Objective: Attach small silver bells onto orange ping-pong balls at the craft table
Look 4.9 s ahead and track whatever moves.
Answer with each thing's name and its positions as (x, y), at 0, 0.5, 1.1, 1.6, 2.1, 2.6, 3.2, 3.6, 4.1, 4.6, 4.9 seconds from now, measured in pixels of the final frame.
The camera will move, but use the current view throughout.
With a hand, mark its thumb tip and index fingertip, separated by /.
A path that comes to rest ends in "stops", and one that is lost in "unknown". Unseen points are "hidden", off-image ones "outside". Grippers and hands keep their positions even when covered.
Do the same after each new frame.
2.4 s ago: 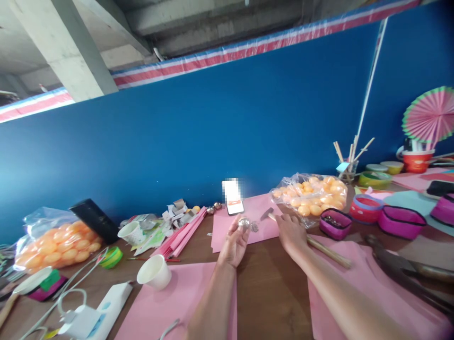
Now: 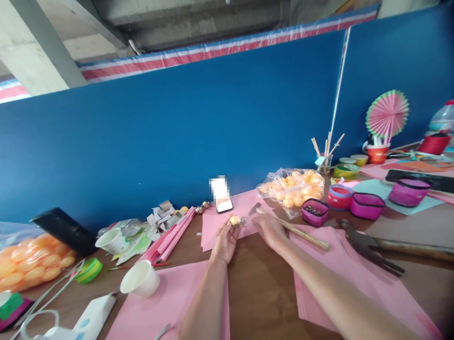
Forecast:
left hand: (231, 222)/(231, 214) (233, 223)/(233, 213) (233, 221)/(234, 214) (237, 224)/(236, 215) (236, 222)/(238, 215) stops
right hand: (258, 222)/(254, 224) (258, 219)/(254, 219) (254, 218)/(253, 221) (252, 216)/(251, 217) (249, 221)/(247, 222) (248, 223)/(245, 224) (248, 223)/(245, 225) (248, 223)/(245, 225) (247, 223)/(247, 224) (247, 223)/(244, 219) (249, 221)/(245, 219)

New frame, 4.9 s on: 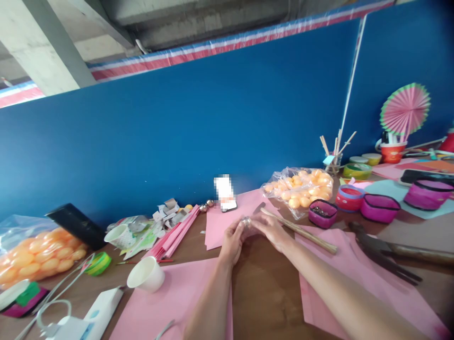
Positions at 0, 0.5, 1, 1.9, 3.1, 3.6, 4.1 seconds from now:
orange ping-pong ball with silver studs: (246, 223) (244, 223) (243, 223) (229, 218) stops
small hammer with light wooden handle: (296, 228) (296, 228) (296, 228) (281, 225) (274, 231) stops
left hand: (243, 223)/(245, 214) (244, 224)/(246, 215) (240, 222)/(241, 215) (227, 220)/(227, 217) (228, 219)/(227, 214) (228, 220)/(225, 213) (226, 220)/(223, 213)
right hand: (253, 221)/(249, 219) (250, 224)/(247, 217) (259, 216)/(255, 213) (263, 216)/(255, 208) (257, 223)/(244, 211) stops

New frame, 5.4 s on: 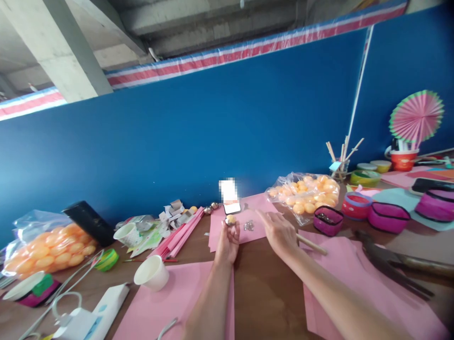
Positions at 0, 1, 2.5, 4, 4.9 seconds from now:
orange ping-pong ball with silver studs: (231, 220) (235, 221) (245, 223) (247, 226) (248, 227)
small hammer with light wooden handle: (285, 230) (301, 232) stops
left hand: (225, 222)/(230, 218) (232, 222)/(236, 220) (244, 228)/(240, 216) (252, 231)/(246, 217) (251, 230)/(247, 217)
right hand: (268, 221)/(256, 208) (263, 230)/(253, 222) unknown

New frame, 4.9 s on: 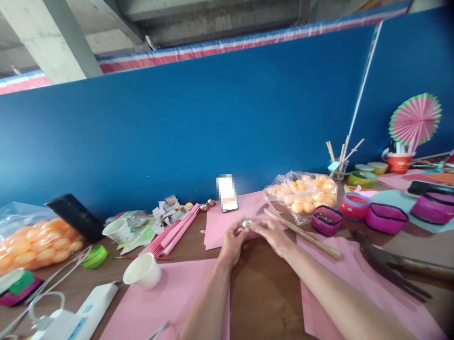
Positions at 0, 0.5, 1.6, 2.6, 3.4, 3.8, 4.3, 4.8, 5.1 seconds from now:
orange ping-pong ball with silver studs: (246, 225) (246, 225) (248, 225) (247, 227) (248, 224) (248, 223) (233, 220) stops
small hammer with light wooden handle: (300, 232) (300, 232) (300, 232) (300, 232) (300, 232) (300, 232) (301, 233) (293, 231) (282, 234)
left hand: (249, 228)/(245, 215) (250, 229)/(246, 216) (251, 229)/(247, 216) (243, 224)/(247, 221) (240, 224)/(246, 216) (242, 225)/(244, 214) (230, 220)/(233, 217) (228, 219)/(231, 217) (226, 219)/(229, 217)
right hand: (253, 226)/(249, 228) (254, 225)/(249, 226) (254, 225)/(252, 221) (249, 231)/(246, 220) (251, 226)/(248, 218) (251, 225)/(247, 217) (282, 217)/(277, 214) (273, 216)/(268, 212) (263, 223)/(251, 210)

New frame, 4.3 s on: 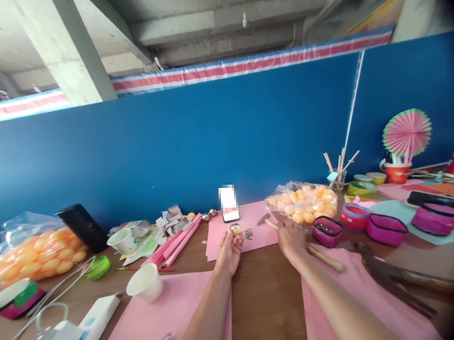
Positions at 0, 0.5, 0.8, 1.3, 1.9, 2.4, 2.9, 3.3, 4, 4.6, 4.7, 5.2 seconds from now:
small hammer with light wooden handle: (302, 244) (293, 242) (282, 245) (279, 249) (279, 247) (275, 237) (275, 241) (275, 241) (261, 254) (265, 232) (265, 235) (271, 232)
right hand: (283, 228)/(278, 225) (273, 227)/(269, 222) (264, 234)/(252, 220) (263, 236)/(248, 223) (262, 236)/(248, 223) (259, 234)/(249, 224) (259, 235)/(248, 223) (258, 235)/(247, 224) (248, 247)/(245, 244) (259, 231)/(254, 222) (258, 235)/(255, 229) (262, 230)/(258, 223)

